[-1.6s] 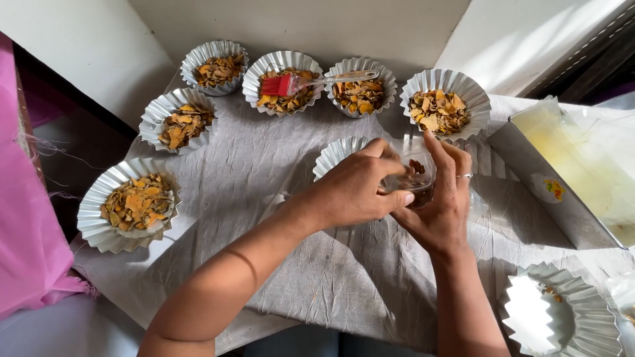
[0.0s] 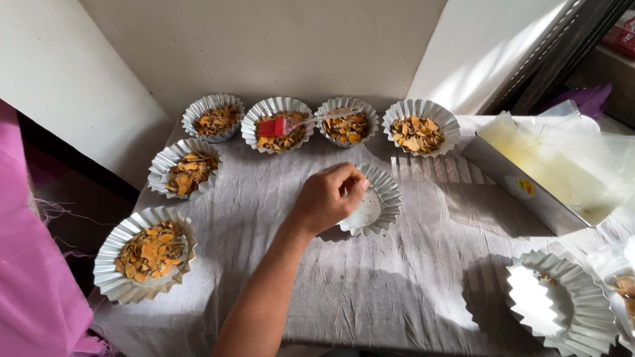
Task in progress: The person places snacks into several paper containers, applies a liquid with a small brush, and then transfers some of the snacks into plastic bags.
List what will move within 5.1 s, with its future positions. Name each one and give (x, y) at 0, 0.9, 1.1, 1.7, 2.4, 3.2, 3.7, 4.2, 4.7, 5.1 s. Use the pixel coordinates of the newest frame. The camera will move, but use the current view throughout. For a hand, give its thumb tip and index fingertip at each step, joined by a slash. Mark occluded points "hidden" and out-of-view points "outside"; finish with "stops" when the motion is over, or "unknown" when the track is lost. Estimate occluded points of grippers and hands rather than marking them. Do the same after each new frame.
red silicone brush with clear handle: (303, 121) (303, 121) (303, 121) (303, 121) (303, 121) (292, 121) (257, 79) (227, 126) (263, 130) (270, 147)
clear plastic snack bag: (620, 283) (484, 254) stops
fluted metal tin: (145, 254) (145, 254) (145, 254) (116, 263) (263, 185) (279, 178) stops
fluted metal tin: (366, 199) (366, 199) (366, 199) (345, 198) (346, 184) (360, 174) stops
left hand: (364, 186)/(360, 191) (326, 184)/(326, 171) (325, 181)/(316, 172) (157, 300)/(159, 273) (282, 223)/(287, 206) (280, 134)/(284, 113) (261, 99)/(263, 100) (258, 139)/(256, 135) (285, 153)/(281, 149) (299, 156)/(300, 149)
right hand: (583, 205)/(576, 226) (446, 302)/(444, 262) (384, 281)/(380, 242) (334, 238)/(333, 226) (352, 225)/(348, 214) (354, 216)/(348, 185) (352, 215)/(347, 188) (318, 185)/(317, 177) (302, 176)/(304, 171) (313, 166)/(313, 158)

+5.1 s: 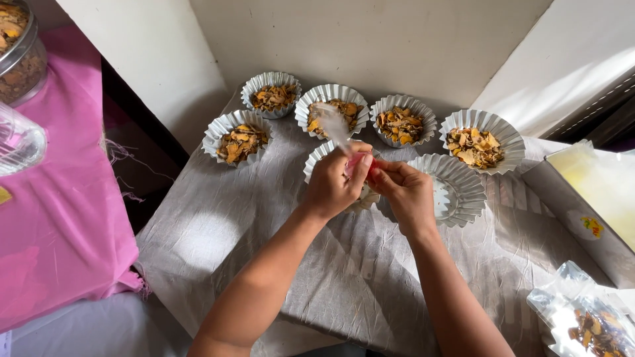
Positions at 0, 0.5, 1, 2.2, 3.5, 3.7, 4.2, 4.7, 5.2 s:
red silicone brush with clear handle: (343, 142) (305, 130) (295, 129) (307, 142) (312, 142) (288, 131) (295, 132) (321, 132) (310, 140)
left hand: (365, 156)/(366, 148) (338, 137)/(335, 129) (336, 140)/(335, 130) (352, 151)/(353, 142) (345, 147)/(344, 139) (328, 139)/(326, 130) (332, 139)/(329, 131) (347, 148)/(347, 147) (346, 147)/(347, 140)
right hand: (376, 169)/(376, 161) (402, 177)/(405, 167) (356, 171)/(357, 166) (368, 170)/(365, 163) (384, 167)/(385, 165) (444, 179)/(444, 195) (353, 176)/(352, 172) (393, 180)/(392, 173) (416, 179)/(417, 166)

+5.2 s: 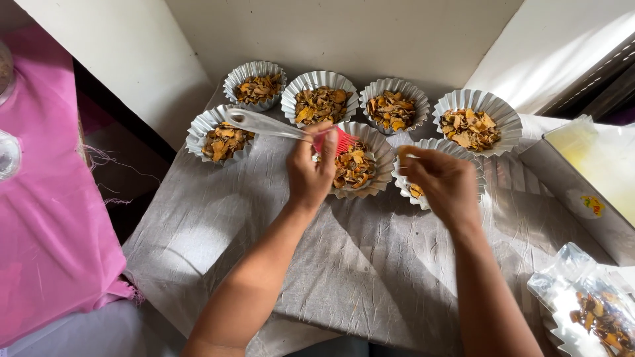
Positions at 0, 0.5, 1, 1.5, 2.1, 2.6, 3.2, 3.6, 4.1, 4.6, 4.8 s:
red silicone brush with clear handle: (293, 132) (278, 122) (295, 119) (283, 127) (286, 124) (286, 128) (285, 127) (294, 134) (292, 128) stops
left hand: (333, 136)/(334, 129) (312, 123)/(310, 115) (322, 128)/(325, 121) (326, 132)/(324, 124) (324, 128)/(321, 122) (325, 130)/(323, 123) (323, 130)/(320, 122) (335, 140)/(333, 133) (329, 135)/(326, 127) stops
right hand: (409, 165)/(408, 151) (349, 167)/(347, 160) (352, 170)/(351, 167) (422, 167)/(431, 164) (361, 169)/(365, 166) (413, 161)/(416, 156) (345, 190)/(349, 185) (357, 165)/(358, 162) (416, 172)/(423, 159) (355, 184)/(359, 177) (360, 173)/(362, 161)

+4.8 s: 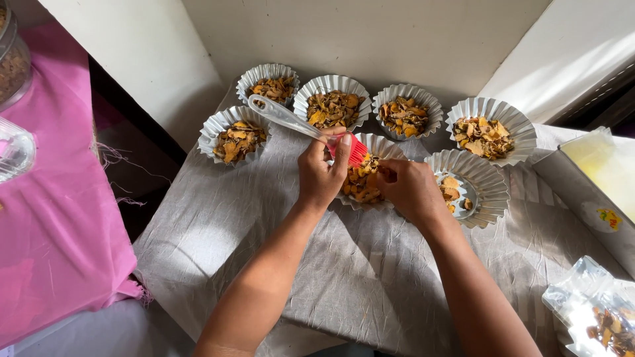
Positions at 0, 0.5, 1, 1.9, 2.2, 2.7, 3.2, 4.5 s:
red silicone brush with clear handle: (310, 130) (319, 135) (309, 130) (308, 128) (309, 129) (314, 127) (305, 125) (295, 129)
right hand: (375, 178)/(376, 167) (444, 161)/(436, 148) (381, 184)/(379, 174) (411, 169)/(409, 159) (384, 180)/(382, 181) (383, 158)/(384, 150) (424, 182)/(429, 155) (378, 157)/(378, 155)

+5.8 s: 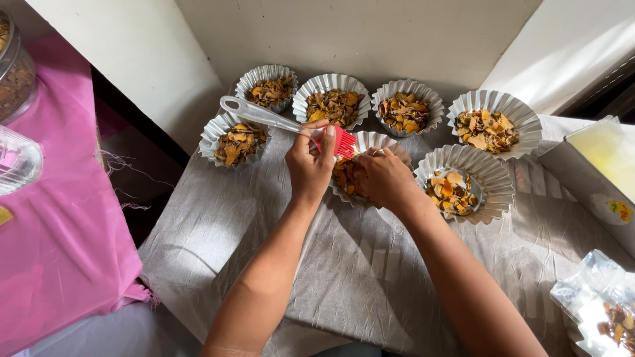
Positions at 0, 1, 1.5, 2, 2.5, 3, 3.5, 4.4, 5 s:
red silicone brush with clear handle: (291, 125) (300, 129) (322, 137) (300, 128) (301, 132) (306, 130) (304, 131) (306, 130) (325, 134)
fluted metal tin: (369, 170) (369, 170) (369, 170) (369, 170) (369, 170) (369, 170) (369, 170) (369, 170) (387, 176)
left hand: (332, 131)/(327, 126) (340, 134)/(336, 126) (351, 143)/(349, 136) (336, 135)/(334, 128) (339, 137)/(336, 130) (344, 140)/(340, 132) (340, 139)/(336, 132) (343, 138)/(339, 132) (355, 148)/(353, 144)
right hand: (359, 177)/(360, 164) (377, 182)/(373, 171) (387, 151)/(386, 147) (376, 175)/(373, 161) (366, 162)/(366, 155) (441, 177)/(439, 176) (374, 189)/(376, 185) (447, 169)/(446, 161) (396, 191)/(397, 184)

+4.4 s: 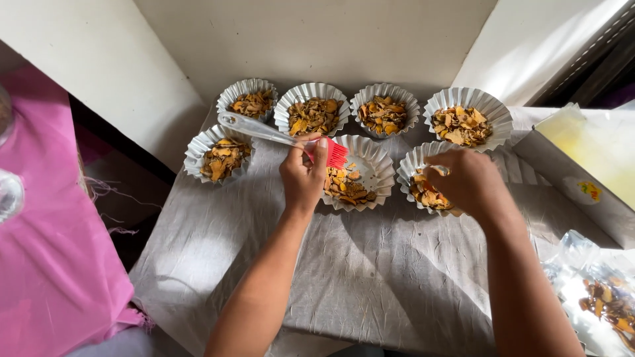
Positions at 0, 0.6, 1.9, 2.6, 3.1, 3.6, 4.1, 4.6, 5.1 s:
red silicone brush with clear handle: (286, 139) (305, 141) (296, 146) (274, 145) (276, 145) (282, 146) (291, 145) stops
fluted metal tin: (357, 174) (371, 176) (361, 177) stops
left hand: (322, 143)/(319, 139) (335, 152)/(334, 149) (334, 155)/(331, 148) (314, 145)/(310, 138) (318, 148)/(314, 141) (326, 151)/(323, 145) stops
right hand: (425, 165)/(424, 158) (379, 191)/(380, 184) (375, 153)/(377, 148) (345, 196)/(340, 174) (350, 177)/(353, 172) (359, 161)/(362, 164) (452, 178)/(447, 177) (354, 191)/(351, 172) (352, 190)/(356, 181)

